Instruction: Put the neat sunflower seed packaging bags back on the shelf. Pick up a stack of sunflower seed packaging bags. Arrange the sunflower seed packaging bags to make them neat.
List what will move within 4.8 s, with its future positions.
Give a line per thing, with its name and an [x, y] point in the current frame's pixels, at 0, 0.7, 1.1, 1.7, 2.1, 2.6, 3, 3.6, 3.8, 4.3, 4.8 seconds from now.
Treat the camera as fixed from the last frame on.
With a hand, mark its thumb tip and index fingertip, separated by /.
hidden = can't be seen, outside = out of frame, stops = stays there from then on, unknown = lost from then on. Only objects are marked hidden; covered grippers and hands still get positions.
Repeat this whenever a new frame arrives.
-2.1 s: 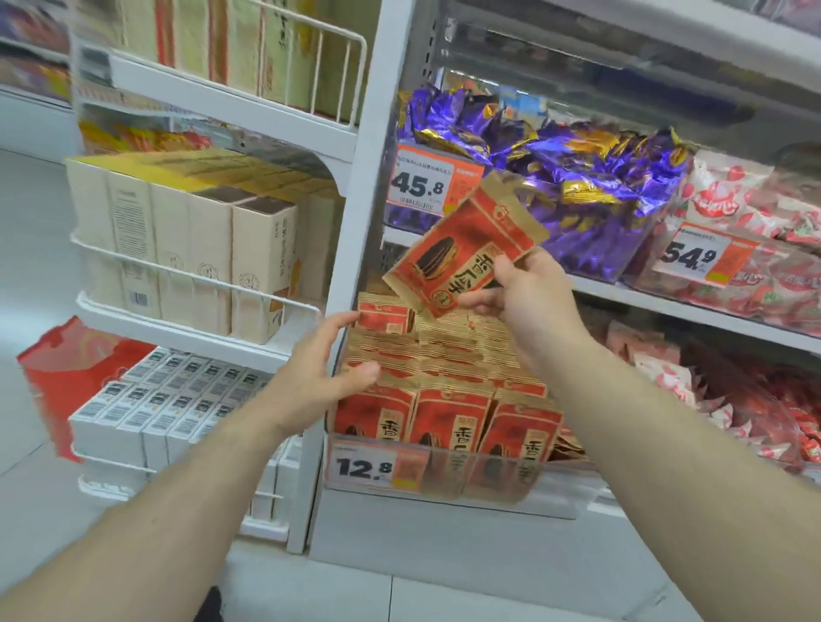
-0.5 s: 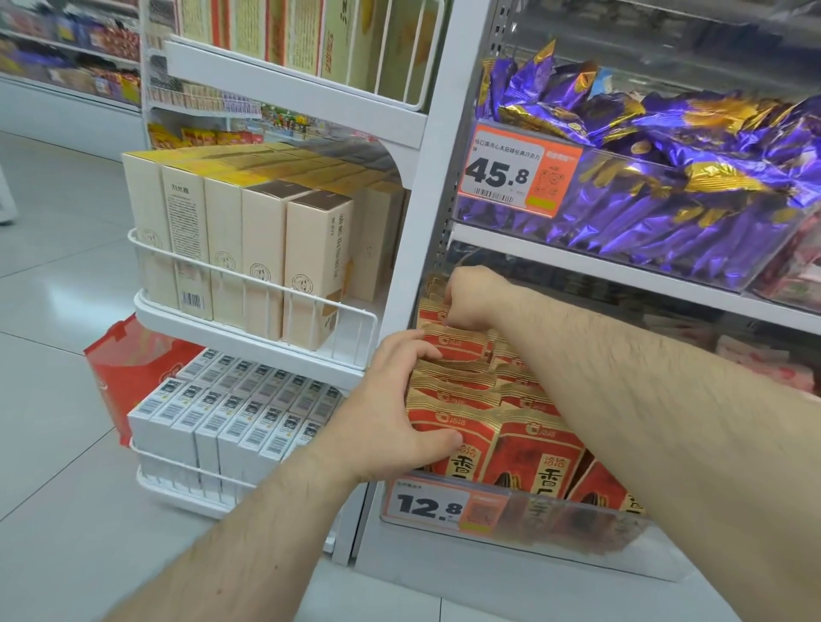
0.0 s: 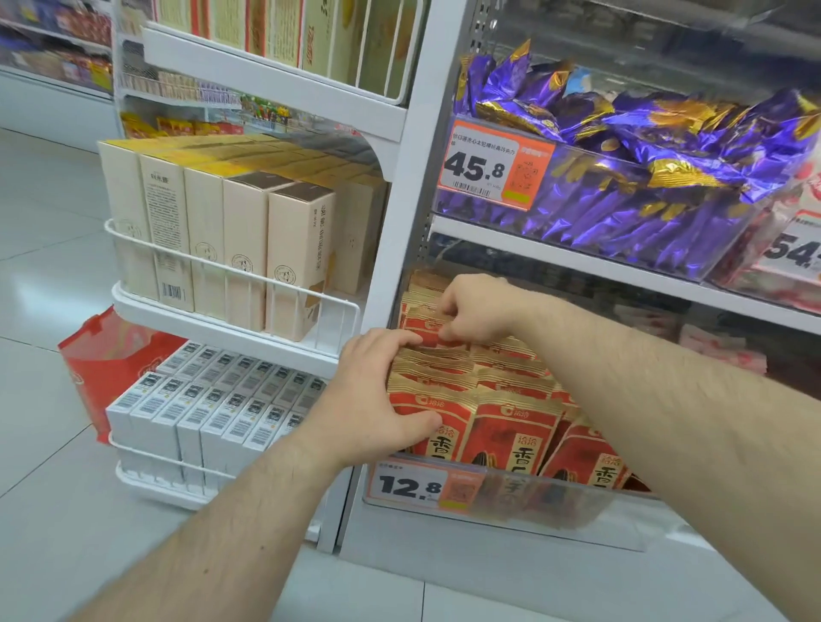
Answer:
red and gold sunflower seed bag: [427, 327] [563, 366] [641, 601] [690, 617] [704, 594] [684, 547] [676, 543] [695, 555] [714, 595] outside outside
left hand: [441, 414]/[426, 334] [446, 401]/[429, 340] [567, 468]/[545, 408] [609, 594]/[607, 543] [625, 573]/[623, 530] [597, 521]/[596, 480] [583, 506]/[589, 475] [599, 499]/[582, 487] [667, 560]/[599, 512] outside/[626, 573] [674, 595]/[641, 584]
right hand: [442, 333]/[464, 331] [643, 295]/[612, 291] [654, 441]/[633, 456] [692, 470]/[677, 479] [703, 488]/[666, 514] [678, 546]/[657, 551] [667, 570]/[655, 537] outside/[640, 472] outside/[618, 483] [730, 594]/[684, 553] [691, 547]/[670, 532]

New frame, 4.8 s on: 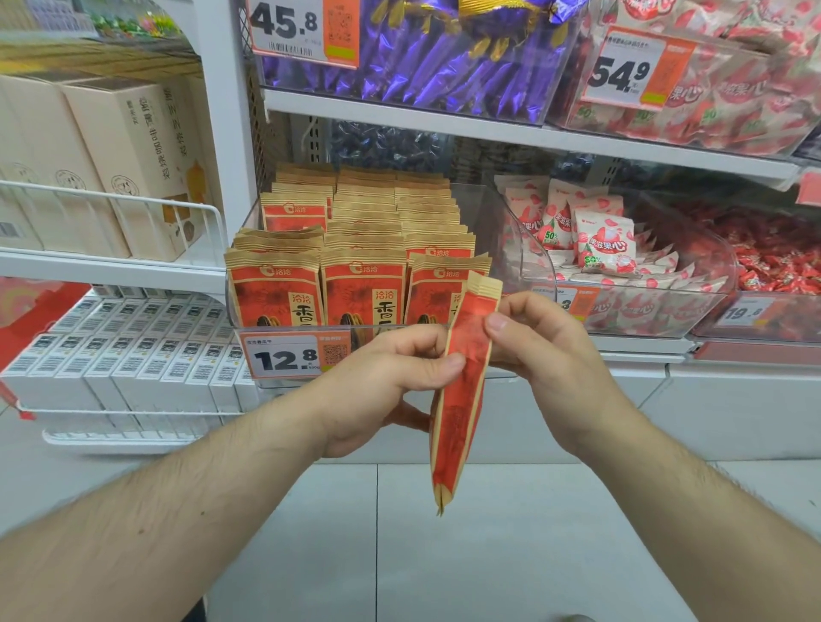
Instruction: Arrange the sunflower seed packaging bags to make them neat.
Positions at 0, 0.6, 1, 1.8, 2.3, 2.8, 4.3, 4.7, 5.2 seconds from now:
red and gold sunflower seed bag: [462, 385] [454, 371] [456, 369] [441, 344] [430, 329] [445, 287] [474, 354] [465, 333] [448, 307]
left hand: [468, 365]/[466, 376] [459, 351]/[458, 365] [467, 353]/[429, 353] [440, 327]/[425, 318] [430, 311]/[439, 296] [403, 298]/[413, 299] [437, 362]/[436, 346] [430, 341]/[425, 328] [416, 315]/[412, 306]
right hand: [477, 326]/[479, 328] [462, 381]/[467, 317] [464, 374]/[471, 328] [448, 437]/[448, 431] [442, 424]/[456, 411] [434, 379]/[490, 356] [530, 291]/[506, 313] [512, 306]/[496, 311] [494, 327]/[484, 325]

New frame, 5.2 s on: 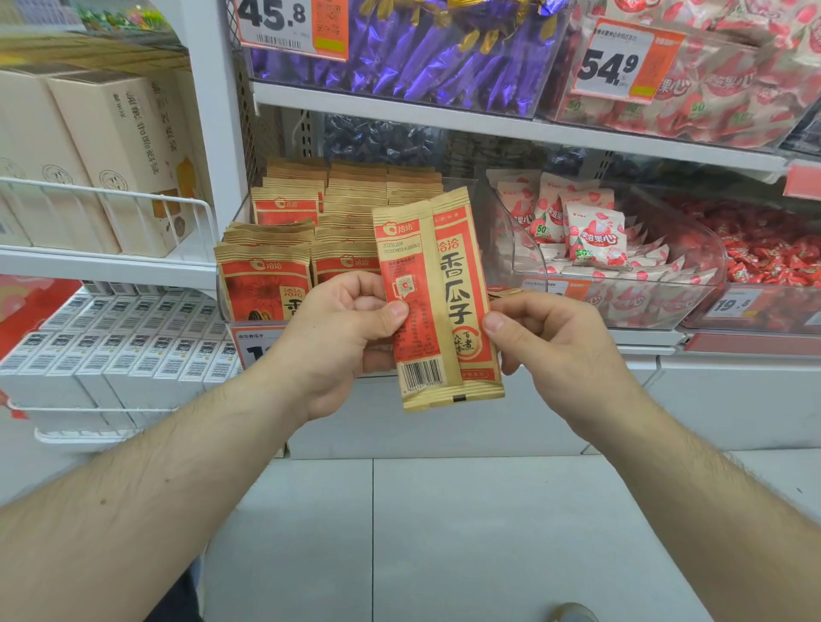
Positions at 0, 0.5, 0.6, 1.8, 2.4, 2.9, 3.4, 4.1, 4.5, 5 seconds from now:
red and gold sunflower seed bag: [439, 299] [427, 286] [428, 286] [436, 350] [442, 375] [437, 387] [435, 396] [434, 391] [421, 361] [421, 362]
left hand: [407, 308]/[403, 298] [395, 297]/[401, 289] [396, 297]/[403, 287] [438, 341]/[421, 308] [454, 365]/[449, 335] [444, 355]/[457, 348] [448, 322]/[460, 325] [444, 323]/[428, 341] [422, 292]/[411, 310] [418, 288]/[417, 305]
right hand: [484, 318]/[474, 317] [472, 367]/[465, 305] [471, 373]/[465, 305] [435, 377]/[425, 331] [475, 321]/[449, 333] [465, 323]/[457, 342] [454, 331]/[454, 351] [438, 373]/[439, 348] [423, 459]/[422, 315] [438, 465]/[420, 311]

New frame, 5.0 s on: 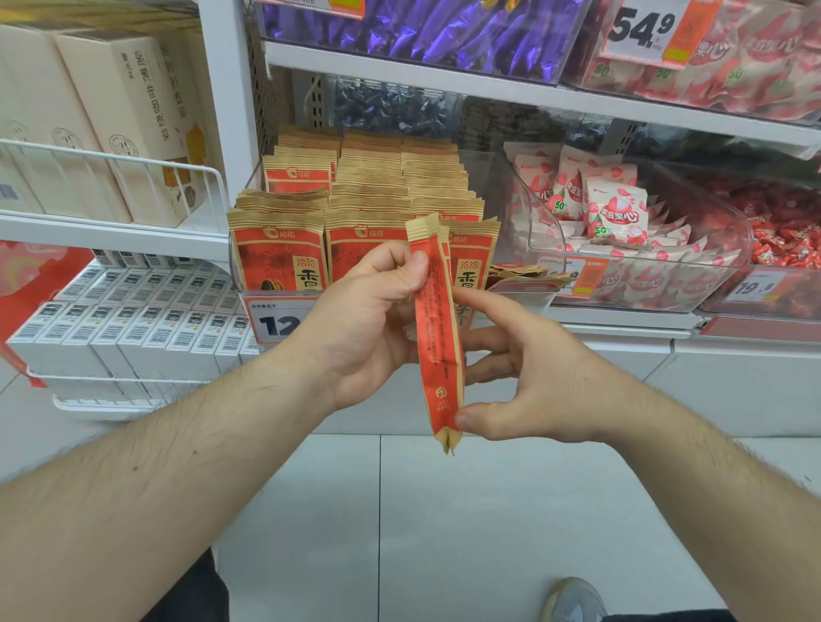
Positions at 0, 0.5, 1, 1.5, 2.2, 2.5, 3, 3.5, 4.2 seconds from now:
red and gold sunflower seed bag: [437, 333] [438, 330] [445, 314] [455, 299] [478, 316] [478, 315] [480, 314] [420, 316] [326, 71]
left hand: [436, 257]/[435, 275] [432, 251]/[440, 255] [415, 248]/[410, 264] [431, 283]/[409, 284] [449, 314]/[436, 321] [445, 315]/[432, 322] [443, 311]/[430, 309] [378, 239]/[375, 228] [299, 234]/[257, 169]
right hand: [453, 435]/[436, 282] [459, 427]/[443, 278] [448, 409]/[457, 259] [438, 384]/[473, 254] [465, 304]/[492, 294] [507, 293]/[492, 291] [530, 265]/[491, 280] [466, 298]/[450, 290] [365, 47]/[351, 57]

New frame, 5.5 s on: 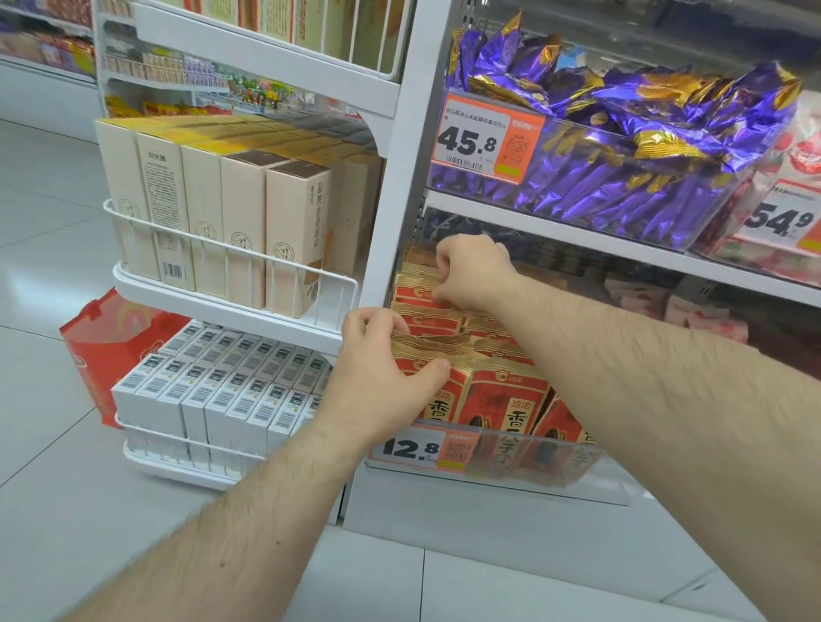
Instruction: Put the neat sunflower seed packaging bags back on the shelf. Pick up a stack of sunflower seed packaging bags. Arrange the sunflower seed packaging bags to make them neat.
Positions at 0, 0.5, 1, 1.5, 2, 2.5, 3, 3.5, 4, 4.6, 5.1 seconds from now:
red and gold sunflower seed bag: [430, 322] [422, 312] [529, 265] [568, 455] [622, 509] [640, 515] [640, 519] [629, 485] [613, 456] [595, 432] [602, 466]
left hand: [445, 360]/[413, 329] [441, 351]/[409, 329] [436, 367]/[408, 331] [437, 356]/[409, 316] [565, 445]/[555, 425] [600, 556]/[622, 508] [600, 560]/[618, 522] [592, 523]/[614, 490] [577, 484]/[595, 461] [551, 448]/[567, 430] [623, 503]/[568, 461]
right hand: [435, 295]/[446, 280] [431, 306]/[445, 313] [604, 228]/[597, 216] [611, 346]/[593, 344] [673, 400]/[654, 402] [705, 421]/[678, 426] [702, 427]/[681, 438] [678, 440]/[641, 445] [659, 455]/[625, 459] [622, 534]/[625, 472] [595, 597]/[588, 440]

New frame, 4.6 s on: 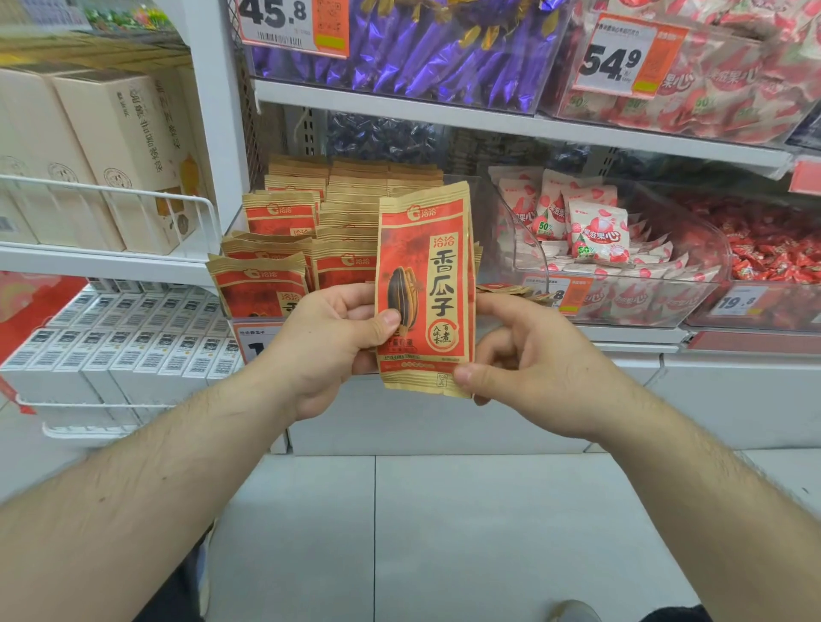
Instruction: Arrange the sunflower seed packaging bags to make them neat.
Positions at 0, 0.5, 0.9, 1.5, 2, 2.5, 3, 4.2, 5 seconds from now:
red and gold sunflower seed bag: [426, 290] [423, 314] [440, 366] [435, 384] [437, 385] [432, 370] [413, 343] [429, 340] [434, 366]
left hand: [397, 316]/[413, 298] [437, 340]/[399, 319] [457, 401]/[421, 365] [447, 341]/[456, 344] [457, 344]/[460, 352] [438, 329]/[454, 326] [412, 299]/[428, 302] [398, 325]/[407, 319] [402, 337]/[392, 346]
right hand: [450, 371]/[440, 315] [425, 425]/[409, 294] [456, 327]/[453, 346] [456, 325]/[449, 340] [446, 386]/[443, 328] [431, 430]/[425, 303] [436, 423]/[413, 296] [432, 359]/[461, 279] [480, 302]/[469, 325]

